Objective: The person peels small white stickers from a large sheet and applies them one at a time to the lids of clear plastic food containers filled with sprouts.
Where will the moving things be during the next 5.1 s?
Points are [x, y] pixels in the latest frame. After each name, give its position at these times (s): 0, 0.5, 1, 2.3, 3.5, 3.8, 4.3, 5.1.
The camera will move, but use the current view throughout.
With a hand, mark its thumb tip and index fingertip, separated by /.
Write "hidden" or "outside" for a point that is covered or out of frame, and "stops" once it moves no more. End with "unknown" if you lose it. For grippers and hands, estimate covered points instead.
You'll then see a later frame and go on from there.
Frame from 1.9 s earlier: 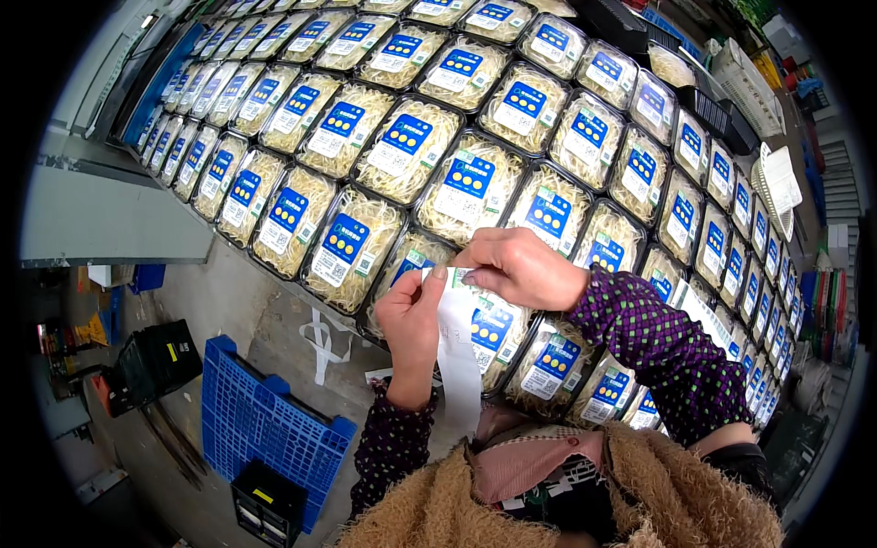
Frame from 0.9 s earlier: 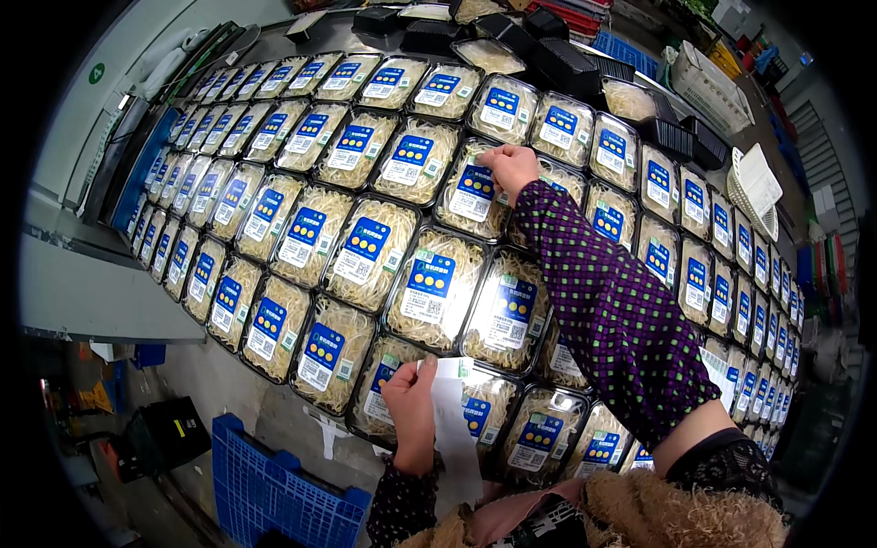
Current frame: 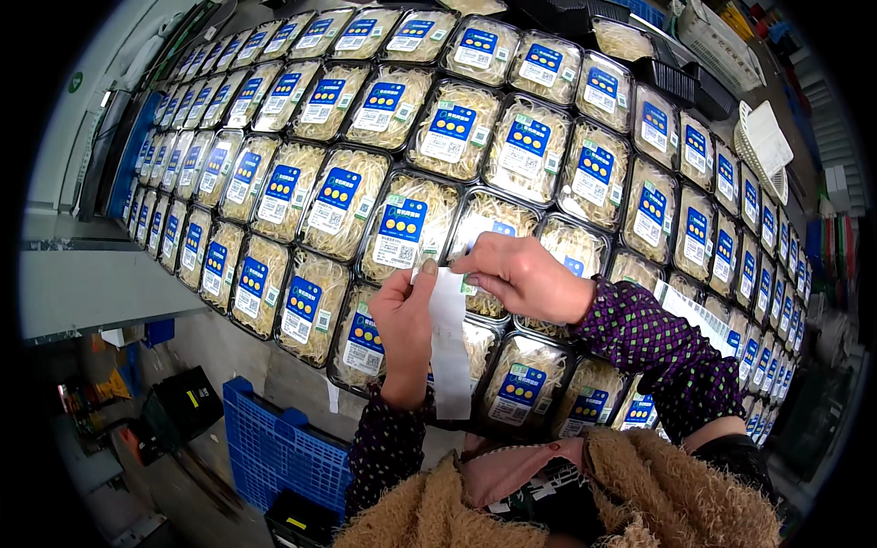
narrow white sticker backing strip: [449, 340] [466, 334] [460, 331] [445, 390] hidden hidden hidden hidden
large sheet of green and white stickers: [695, 316] [695, 316] [695, 316] [695, 316] [666, 361] [650, 359] [609, 363] [587, 439]
left hand: [428, 263]/[437, 282] [439, 255]/[446, 264] [454, 271]/[444, 278] [440, 359]/[436, 367] [648, 440]/[623, 410] [607, 417]/[606, 422] [572, 439]/[577, 423] [674, 400]/[656, 400]
right hand: [475, 282]/[462, 268] [488, 272]/[479, 266] [490, 30]/[491, 30] [653, 481]/[644, 475] [635, 457]/[638, 453] [649, 440]/[660, 431] [653, 384]/[662, 361] [667, 441]/[675, 417]

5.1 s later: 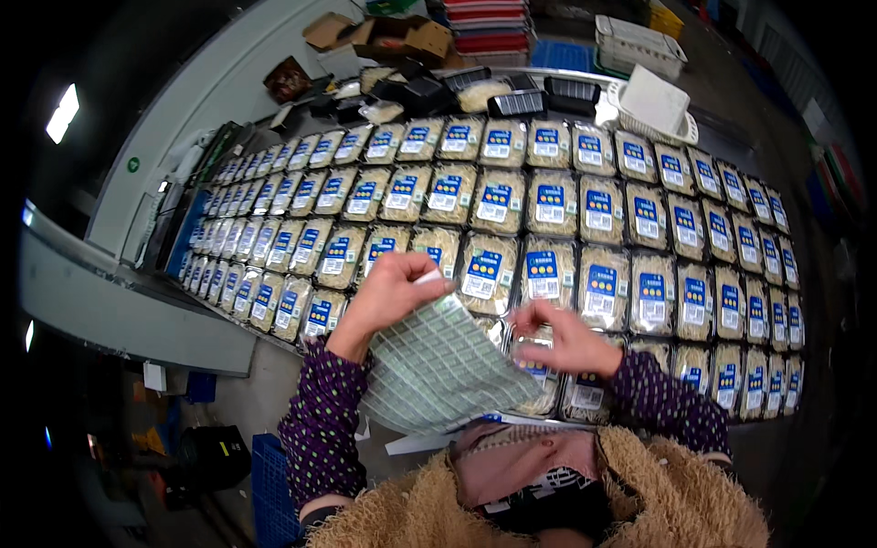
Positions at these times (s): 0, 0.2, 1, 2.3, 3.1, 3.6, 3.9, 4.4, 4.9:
large sheet of green and white stickers: [438, 367] [440, 337] [417, 274] [408, 241] [392, 238] [389, 243] [399, 246] [414, 237] [414, 237]
left hand: [451, 290]/[438, 294] [439, 261]/[436, 268] [417, 227]/[422, 237] [398, 184]/[402, 190] [391, 188]/[389, 201] [402, 193]/[396, 208] [398, 187]/[394, 202] [418, 185]/[415, 196] [424, 189]/[423, 199]
right hand: [513, 359]/[518, 336] [459, 270]/[470, 259] [425, 233]/[428, 226] [405, 187]/[401, 182] [421, 129]/[426, 132] [420, 127]/[430, 123] [403, 180]/[412, 178] [418, 189]/[418, 182] [424, 195]/[425, 188]

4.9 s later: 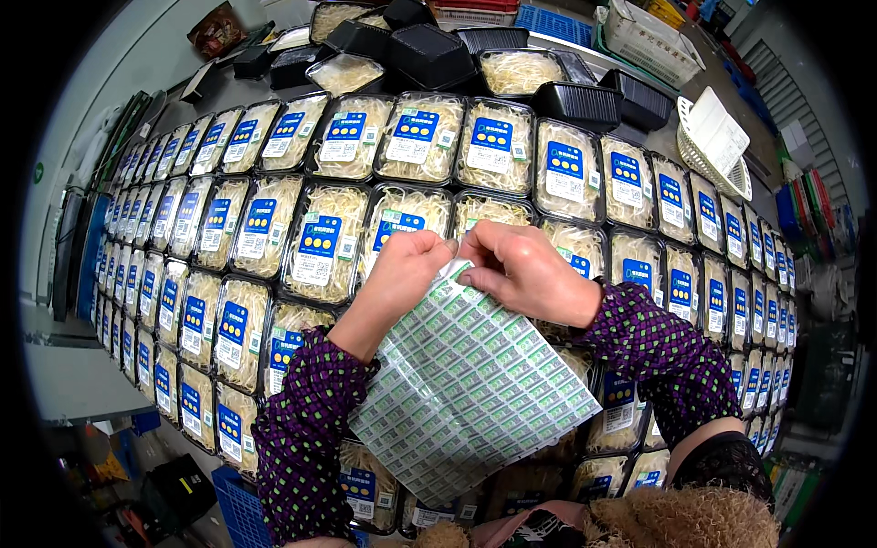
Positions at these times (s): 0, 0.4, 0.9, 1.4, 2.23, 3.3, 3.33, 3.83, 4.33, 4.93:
large sheet of green and white stickers: [466, 384] [472, 385] [472, 379] [475, 392] [509, 392] [551, 380] [556, 381] [578, 378] [560, 372] [570, 369]
left hand: [454, 246]/[450, 266] [464, 251]/[459, 268] [437, 245]/[430, 267] [460, 245]/[448, 263] [500, 247]/[483, 261] [540, 234]/[519, 248] [548, 235]/[527, 249] [572, 243]/[551, 254] [551, 238]/[535, 252] [574, 232]/[554, 246]
right hand: [467, 277]/[471, 263] [472, 281]/[477, 265] [486, 135]/[488, 139] [492, 121]/[509, 111] [539, 302]/[539, 286] [591, 305]/[591, 285] [597, 308]/[598, 288] [619, 301]/[623, 288] [615, 152]/[615, 157] [633, 292]/[630, 279]

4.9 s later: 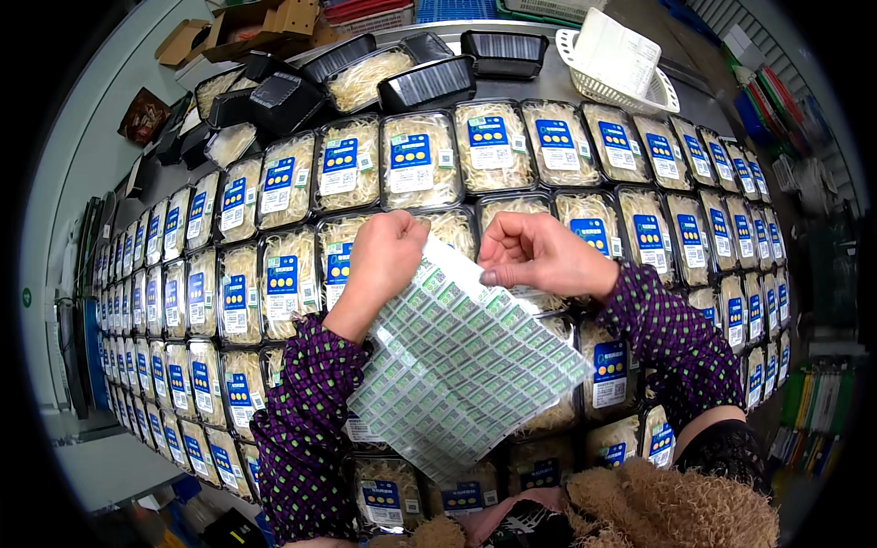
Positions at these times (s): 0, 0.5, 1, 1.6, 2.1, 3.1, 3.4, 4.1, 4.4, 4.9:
large sheet of green and white stickers: [459, 359] [499, 359] [501, 357] [484, 399] [466, 412] [499, 407] [507, 409] [556, 416] [544, 412] [562, 438]
left hand: [426, 225]/[415, 242] [466, 222]/[453, 237] [470, 228]/[458, 240] [453, 269]/[440, 283] [417, 295]/[406, 311] [465, 287]/[449, 300] [472, 290]/[457, 300] [519, 285]/[500, 299] [522, 289]/[505, 303] [520, 320]/[501, 333]
right hand: [487, 272]/[485, 258] [538, 288]/[543, 283] [546, 119]/[556, 118] [540, 345]/[543, 332] [509, 222]/[510, 222] [601, 261]/[599, 258] [574, 217]/[584, 217] [634, 393]/[642, 386] [647, 220]/[648, 221] [634, 412]/[638, 393]

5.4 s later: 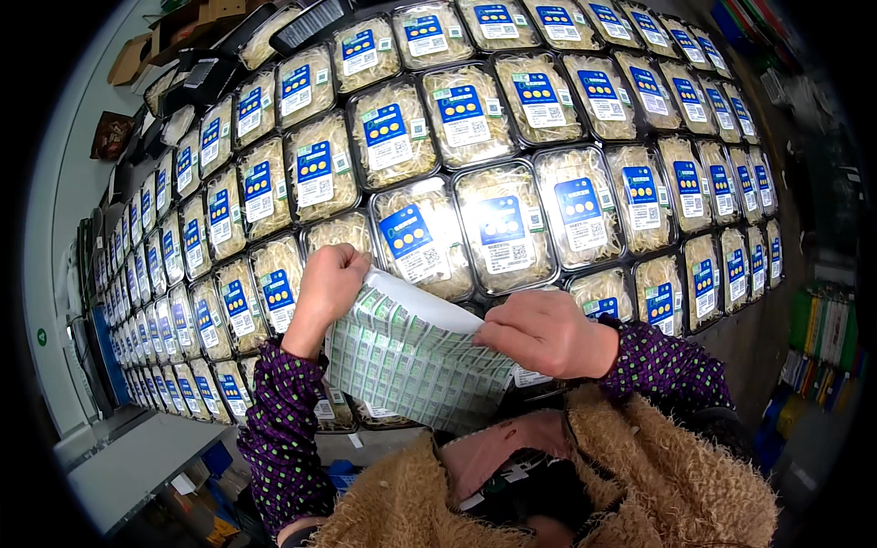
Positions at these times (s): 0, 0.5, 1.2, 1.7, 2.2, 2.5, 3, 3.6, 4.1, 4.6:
large sheet of green and white stickers: [414, 356] [391, 378] [372, 363] [392, 360] [394, 351] [388, 353] [410, 334] [416, 324] [437, 315] [460, 310]
left hand: [366, 256]/[356, 271] [320, 296]/[315, 313] [319, 264]/[315, 279] [347, 260]/[339, 273] [345, 246]/[338, 260] [344, 245]/[338, 258] [344, 236]/[338, 250] [365, 217]/[356, 231] [384, 206]/[374, 217] [401, 193]/[390, 204]
right hand: [498, 341]/[491, 329] [394, 220]/[405, 220] [435, 338]/[429, 325] [483, 351]/[473, 340] [468, 318]/[457, 305] [480, 327]/[466, 319] [502, 199]/[515, 192] [533, 314]/[520, 296] [562, 182]/[572, 183] [579, 291]/[577, 276]

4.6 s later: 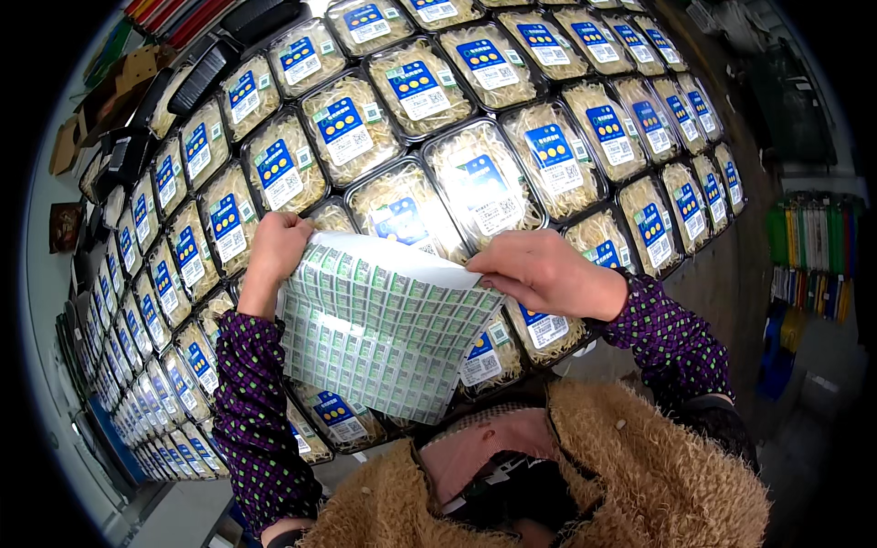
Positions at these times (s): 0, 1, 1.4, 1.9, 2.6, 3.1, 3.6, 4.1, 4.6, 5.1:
large sheet of green and white stickers: [381, 326] [404, 296] [438, 277] [448, 257] [507, 221] [607, 248] [669, 185] [674, 175] [682, 188] [690, 203]
left hand: [308, 223]/[303, 236] [336, 184]/[326, 201] [353, 168]/[341, 183] [364, 158]/[355, 175] [371, 107]/[368, 132] [426, 88]/[451, 90] [520, 56]/[528, 70] [553, 68]/[544, 78] [591, 92]/[560, 101] [616, 82]/[591, 92]
right hand: [492, 280]/[481, 268] [541, 145]/[551, 132] [570, 253]/[563, 236] [610, 121]/[608, 123] [621, 175]/[635, 168] [664, 153]/[655, 156] [705, 157]/[698, 147] [707, 149]/[703, 157] [708, 172]/[703, 170] [705, 173]/[695, 156]

